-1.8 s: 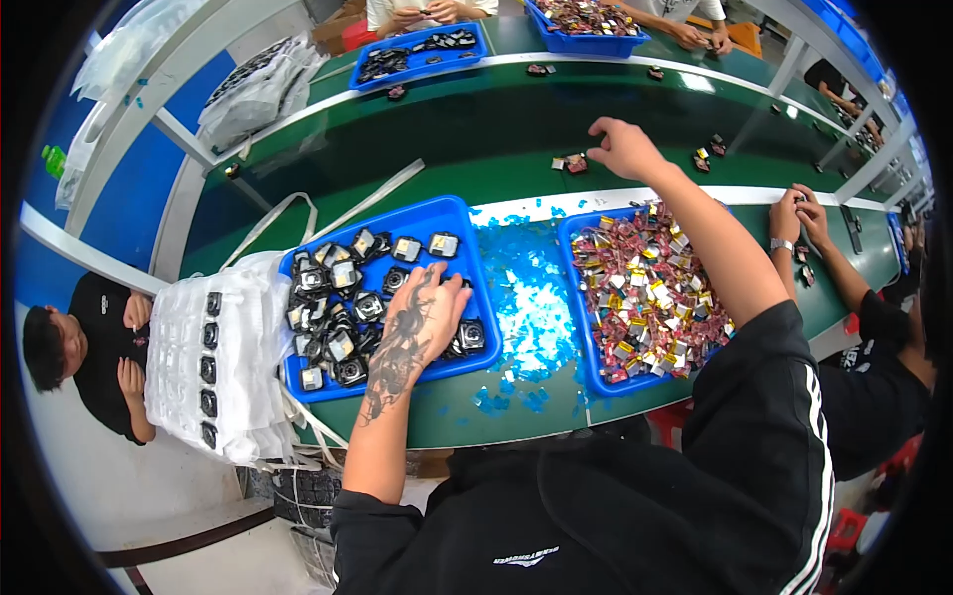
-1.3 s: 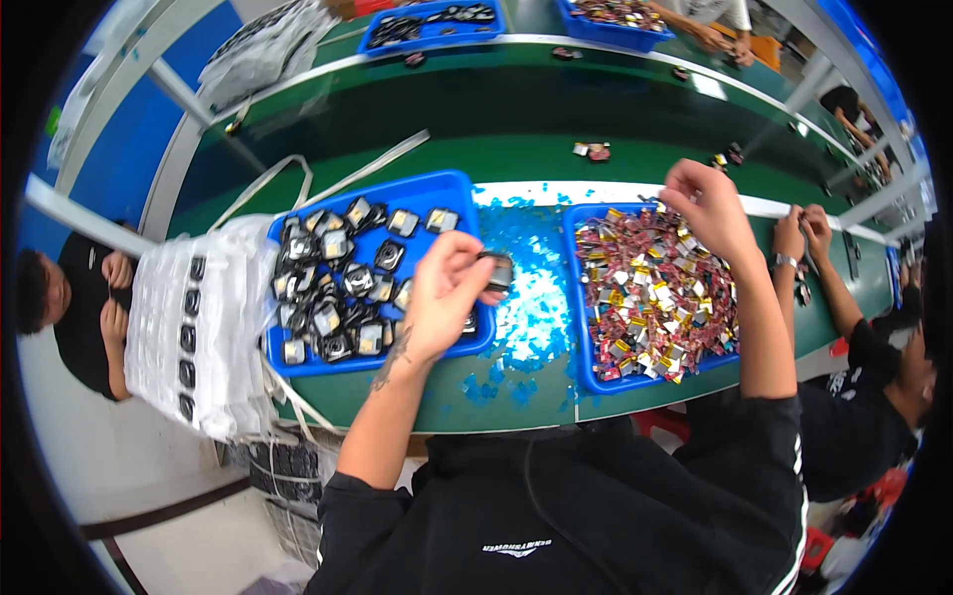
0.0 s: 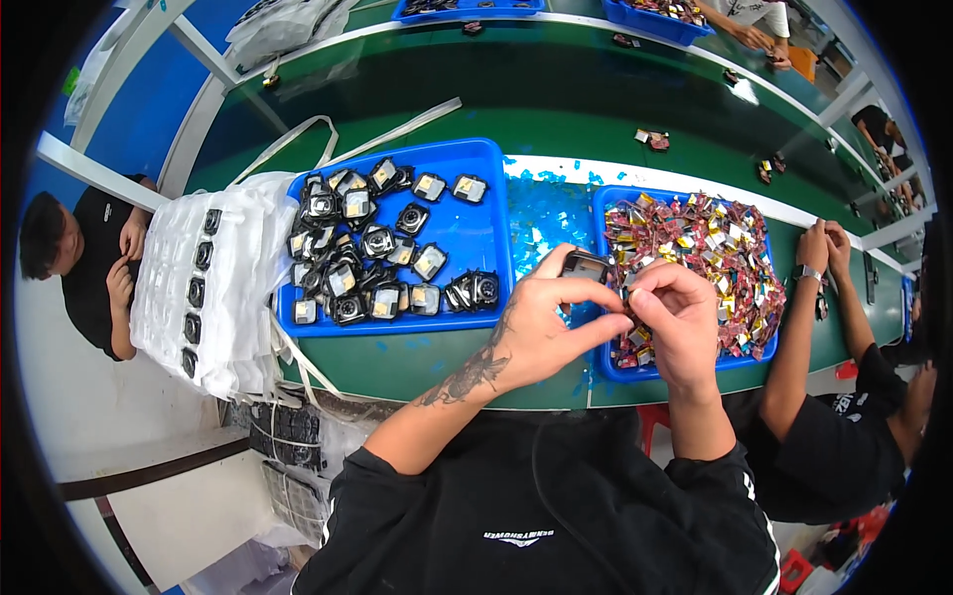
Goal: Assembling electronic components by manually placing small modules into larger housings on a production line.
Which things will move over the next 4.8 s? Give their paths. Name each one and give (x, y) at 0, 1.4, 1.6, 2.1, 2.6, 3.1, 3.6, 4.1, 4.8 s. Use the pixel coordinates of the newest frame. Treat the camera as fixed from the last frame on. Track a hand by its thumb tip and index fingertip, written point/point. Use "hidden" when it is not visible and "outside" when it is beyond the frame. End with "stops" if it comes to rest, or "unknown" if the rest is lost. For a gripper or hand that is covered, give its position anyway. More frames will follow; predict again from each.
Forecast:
black square housing: (584, 268) (510, 271) (523, 275) (524, 278) (528, 284) (541, 296) (532, 280) (530, 272) (541, 299)
red circuit board with battery: (627, 302) (535, 298) (533, 296) (522, 302) (525, 317) (552, 332) (546, 312) (547, 308) (562, 326)
left hand: (616, 326)/(615, 308) (522, 282)/(507, 226) (533, 296)/(528, 242) (535, 305)/(538, 256) (529, 306)/(537, 265) (529, 311)/(541, 267) (527, 293)/(536, 256) (518, 283)/(525, 243) (554, 328)/(563, 310)
right hand: (633, 295)/(634, 290) (568, 298)/(561, 284) (554, 288)/(556, 278) (550, 301)/(551, 287) (547, 303)/(558, 297) (556, 296)/(569, 270) (600, 268)/(598, 251) (570, 312)/(568, 299) (579, 314)/(583, 303)

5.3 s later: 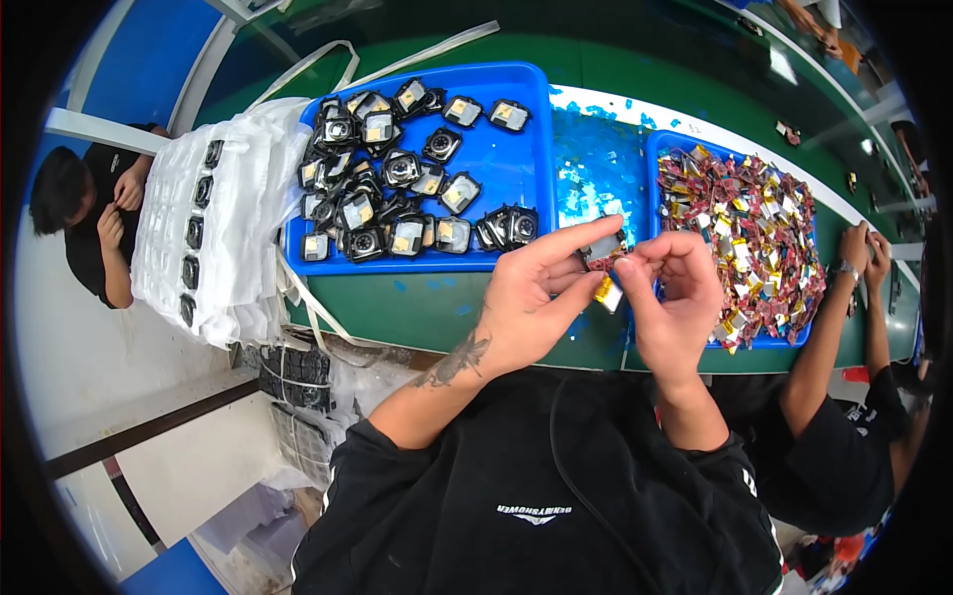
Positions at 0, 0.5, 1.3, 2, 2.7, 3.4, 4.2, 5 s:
black square housing: (602, 248) (613, 161) (737, 85) stops
black square housing: hidden hidden (459, 174) (561, 168) (606, 198) (594, 197) (620, 220) (613, 220)
red circuit board with battery: (610, 274) (622, 187) (727, 79) stops
red circuit board with battery: hidden hidden hidden (757, 217) (647, 243) (639, 238) (620, 264) (621, 264)
left hand: (599, 278)/(613, 219) (512, 210)/(500, 152) (466, 177)/(456, 153) (584, 212)/(599, 186) (641, 258)/(637, 238) (583, 214)/(597, 163) (610, 257)/(615, 201) (590, 259)/(609, 217)
right hand: (619, 263)/(642, 249) (644, 170)/(645, 125) (746, 145)/(747, 142) (773, 229)/(769, 217) (660, 245)/(673, 236) (649, 245)/(652, 227) (625, 237)/(630, 230) (642, 268)/(644, 252)

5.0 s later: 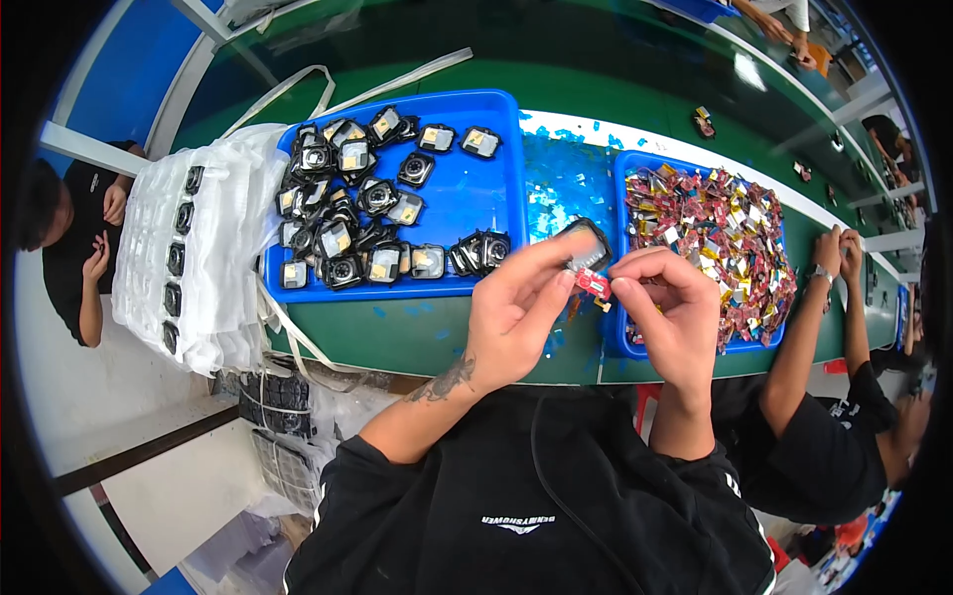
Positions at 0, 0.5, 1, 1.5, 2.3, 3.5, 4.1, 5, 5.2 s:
black square housing: (584, 242) (570, 264) (561, 272) (573, 272) (579, 260) (719, 125) stops
black square housing: (378, 196) (378, 196) (378, 196) (378, 196) (378, 196) (385, 161) (515, 228) (583, 251) (568, 246)
red circuit board with battery: (593, 284) (591, 298) (584, 293) (587, 295) (576, 279) (714, 125) stops
red circuit board with battery: hidden hidden hidden hidden hidden hidden hidden (628, 280) (609, 266)
left hand: (563, 282)/(580, 241) (564, 304)/(580, 270) (556, 303)/(567, 286) (571, 302)/(581, 288) (566, 291)/(580, 246) (385, 188)/(384, 156) (518, 231)/(521, 195) (607, 298)/(614, 281) (595, 282)/(598, 267)
right hand: (613, 287)/(615, 272) (604, 288)/(605, 283) (605, 294)/(608, 287) (597, 298)/(609, 269) (582, 285)/(608, 259) (670, 125)/(673, 122) (713, 241)/(716, 227) (632, 278)/(642, 269) (614, 261)/(631, 256)

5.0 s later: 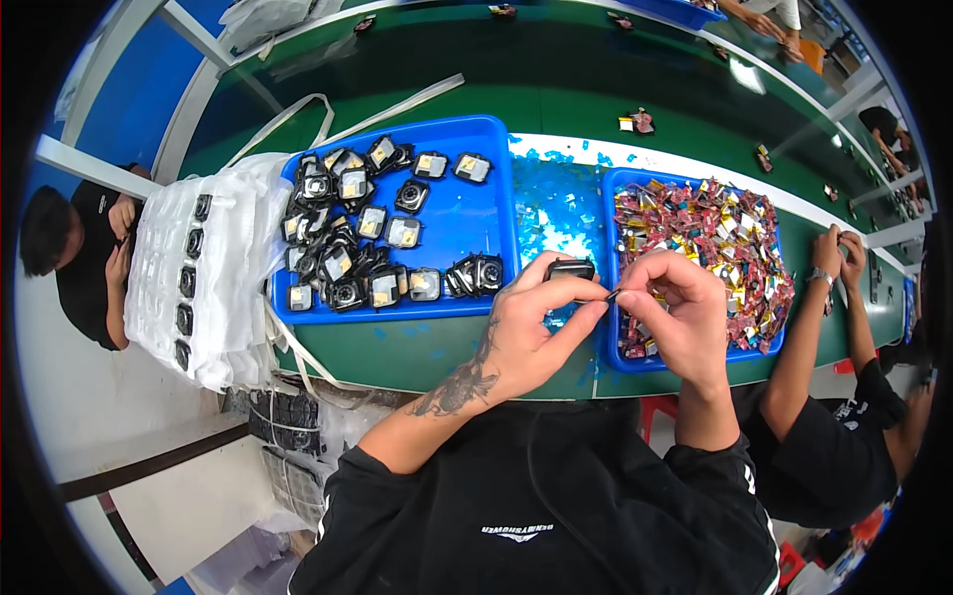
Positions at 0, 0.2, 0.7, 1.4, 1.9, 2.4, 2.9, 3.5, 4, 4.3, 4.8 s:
black square housing: (570, 269) (554, 265) (541, 263) (525, 271) (541, 275) (571, 282) (578, 271) stops
red circuit board with battery: (614, 296) (596, 283) (581, 295) (562, 309) (554, 294) (583, 293) (581, 299) (575, 292) (575, 296) (580, 297) (589, 302)
left hand: (595, 314)/(600, 297) (582, 299)/(584, 284) (565, 285)/(579, 269) (529, 274)/(522, 252) (550, 286)/(552, 262) (577, 287)/(577, 259) (562, 296)/(564, 248) (564, 304)/(567, 257) (567, 314)/(569, 266) (561, 304)/(565, 258) (561, 308)/(581, 279)
right hand: (618, 293)/(628, 284) (600, 278)/(615, 273) (598, 287)/(591, 265) (583, 309)/(583, 301) (569, 297)/(574, 284) (588, 294)/(591, 282) (585, 296)/(592, 285) (580, 292)/(586, 287) (577, 296)/(584, 291) (582, 283)/(601, 276) (596, 316)/(601, 296)

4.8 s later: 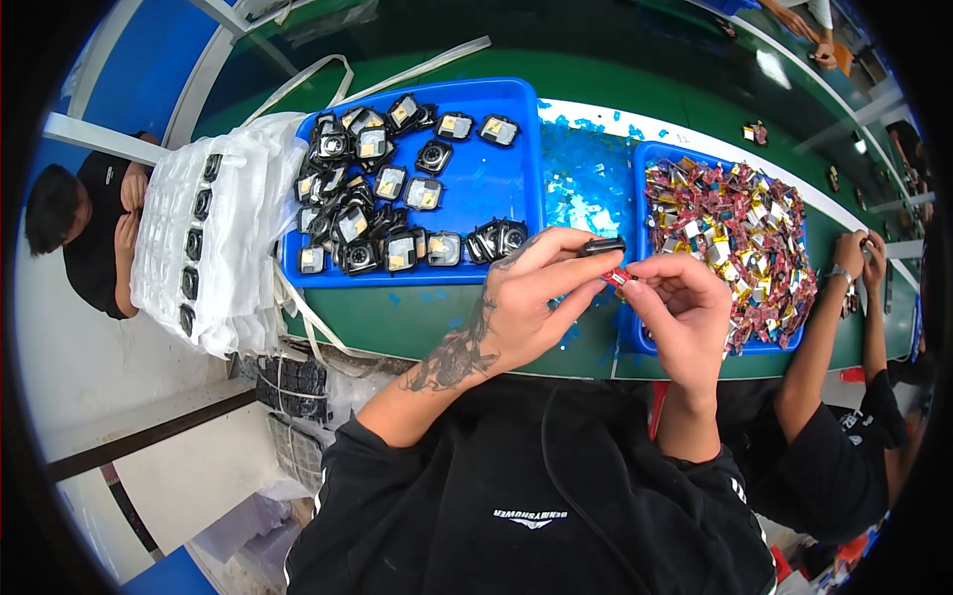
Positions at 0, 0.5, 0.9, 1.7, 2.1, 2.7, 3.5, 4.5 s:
black square housing: (602, 247) (598, 266) (600, 276) (600, 259) (598, 262) (646, 197) (678, 101) (678, 101)
black square housing: (499, 131) (499, 131) (499, 131) (499, 131) (499, 131) (499, 131) (499, 131) (533, 213)
red circuit board with battery: (618, 278) (615, 291) (612, 291) (603, 287) (604, 289) (650, 224) (677, 99) (677, 99)
left hand: (590, 282)/(613, 253) (586, 294)/(602, 277) (593, 291)/(602, 291) (591, 289)/(591, 225) (587, 288)/(585, 236) (510, 324)/(526, 290) (486, 123)/(490, 94) (530, 214)/(535, 189)
right hand: (626, 293)/(631, 273) (634, 279)/(629, 273) (625, 288)/(629, 280) (609, 281)/(638, 256) (604, 281)/(628, 239) (648, 206)/(647, 158) (716, 121)/(717, 123) (755, 241)/(762, 241)

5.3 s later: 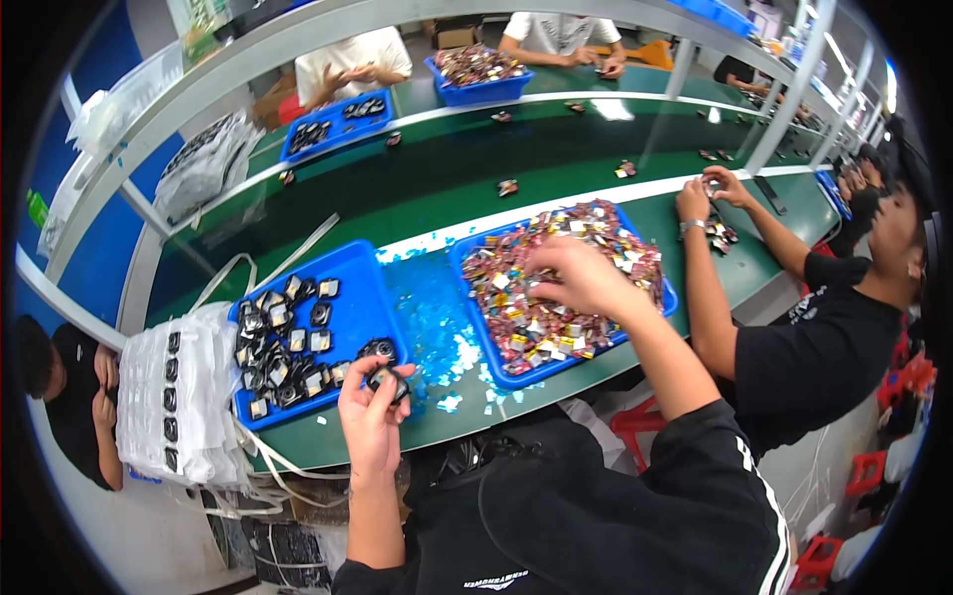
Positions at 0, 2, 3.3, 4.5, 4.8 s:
black square housing: (387, 385) (426, 318) (429, 303) (419, 298) (424, 311)
red circuit board with battery: (524, 280) (450, 321) (437, 323) (439, 320) (443, 329)
left hand: (391, 374)/(381, 355) (451, 331)/(451, 329) (428, 327)/(429, 294) (419, 327)/(425, 299) (436, 336)/(437, 314)
right hand: (536, 285)/(537, 273) (458, 316)/(454, 312) (438, 318)/(436, 310) (453, 333)/(451, 312) (457, 320)/(448, 314)

